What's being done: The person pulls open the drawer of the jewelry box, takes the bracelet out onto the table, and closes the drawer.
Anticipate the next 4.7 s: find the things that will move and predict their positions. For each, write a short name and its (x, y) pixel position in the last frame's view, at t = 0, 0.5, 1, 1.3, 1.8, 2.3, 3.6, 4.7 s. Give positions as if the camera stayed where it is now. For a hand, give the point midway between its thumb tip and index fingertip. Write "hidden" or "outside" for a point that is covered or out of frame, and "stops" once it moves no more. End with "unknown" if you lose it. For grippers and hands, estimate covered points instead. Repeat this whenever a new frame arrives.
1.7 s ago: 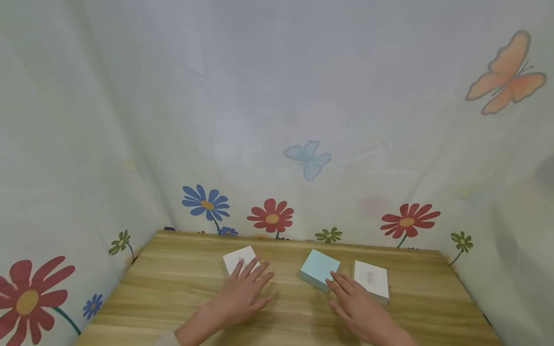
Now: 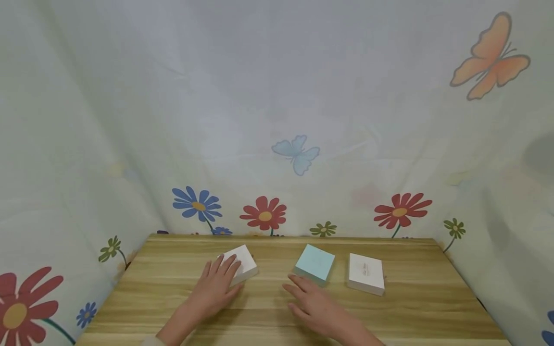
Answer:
left hand: (237, 270) (240, 265) (240, 263) (240, 264) (239, 266) (237, 266) (247, 263) (246, 271)
right hand: (280, 290) (275, 288) (261, 286) (259, 286) stops

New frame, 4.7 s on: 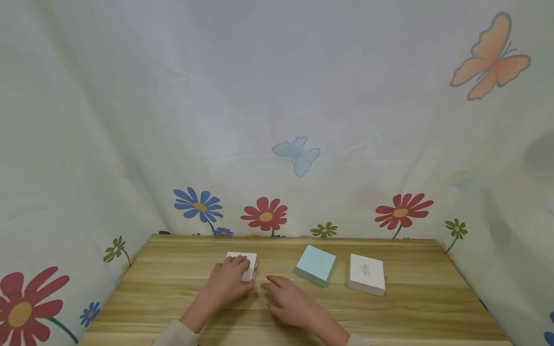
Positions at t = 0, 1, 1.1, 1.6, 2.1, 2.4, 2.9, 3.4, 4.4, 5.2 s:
right hand: (260, 291) (264, 276) (264, 275) (261, 269) (255, 265) (250, 267) (249, 268) (250, 267) (253, 265) (252, 263)

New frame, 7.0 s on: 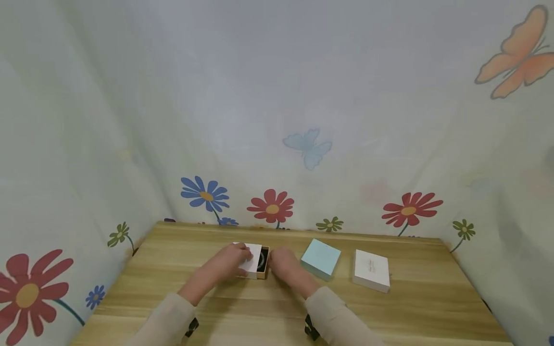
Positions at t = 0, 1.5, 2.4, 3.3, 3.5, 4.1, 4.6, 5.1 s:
right hand: (267, 258) (284, 262) (285, 261) (286, 261) (286, 261) (273, 251) (256, 256) (256, 260)

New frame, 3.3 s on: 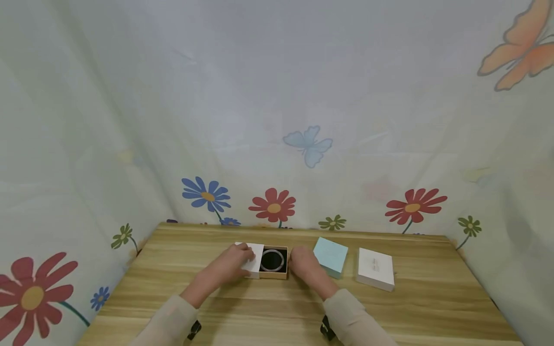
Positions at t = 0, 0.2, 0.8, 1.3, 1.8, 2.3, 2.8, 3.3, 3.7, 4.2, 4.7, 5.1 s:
right hand: (288, 260) (289, 260) (275, 250) (258, 256) (258, 260) (260, 263) (259, 264) (259, 263) (258, 263) (262, 260) (263, 259) (261, 266)

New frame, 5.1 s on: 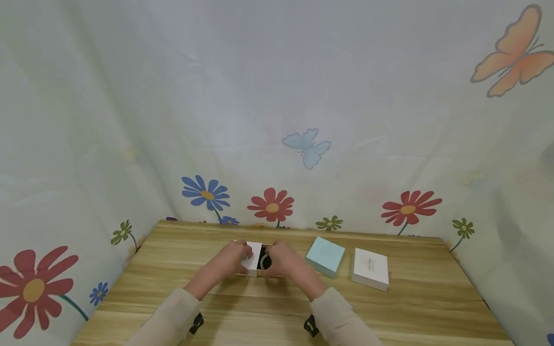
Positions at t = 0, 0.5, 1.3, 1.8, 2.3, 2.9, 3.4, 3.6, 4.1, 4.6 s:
translucent bangle bracelet: (268, 261) (265, 270) (252, 285) (250, 285) (251, 285) (259, 288) (253, 285) stops
right hand: (259, 264) (256, 269) (248, 289) (245, 288) (243, 287) (254, 292) (255, 286) (254, 284) (254, 284) (260, 270)

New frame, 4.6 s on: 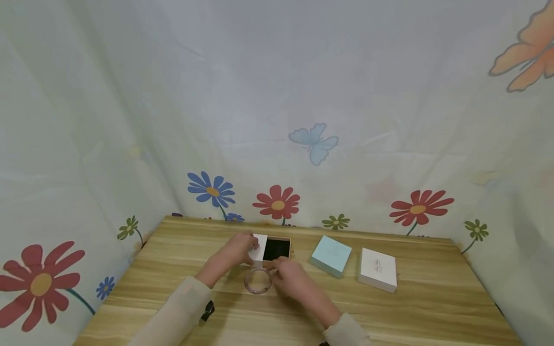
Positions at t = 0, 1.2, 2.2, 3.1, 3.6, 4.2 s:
right hand: (264, 268) (288, 254) (287, 254) (286, 252) stops

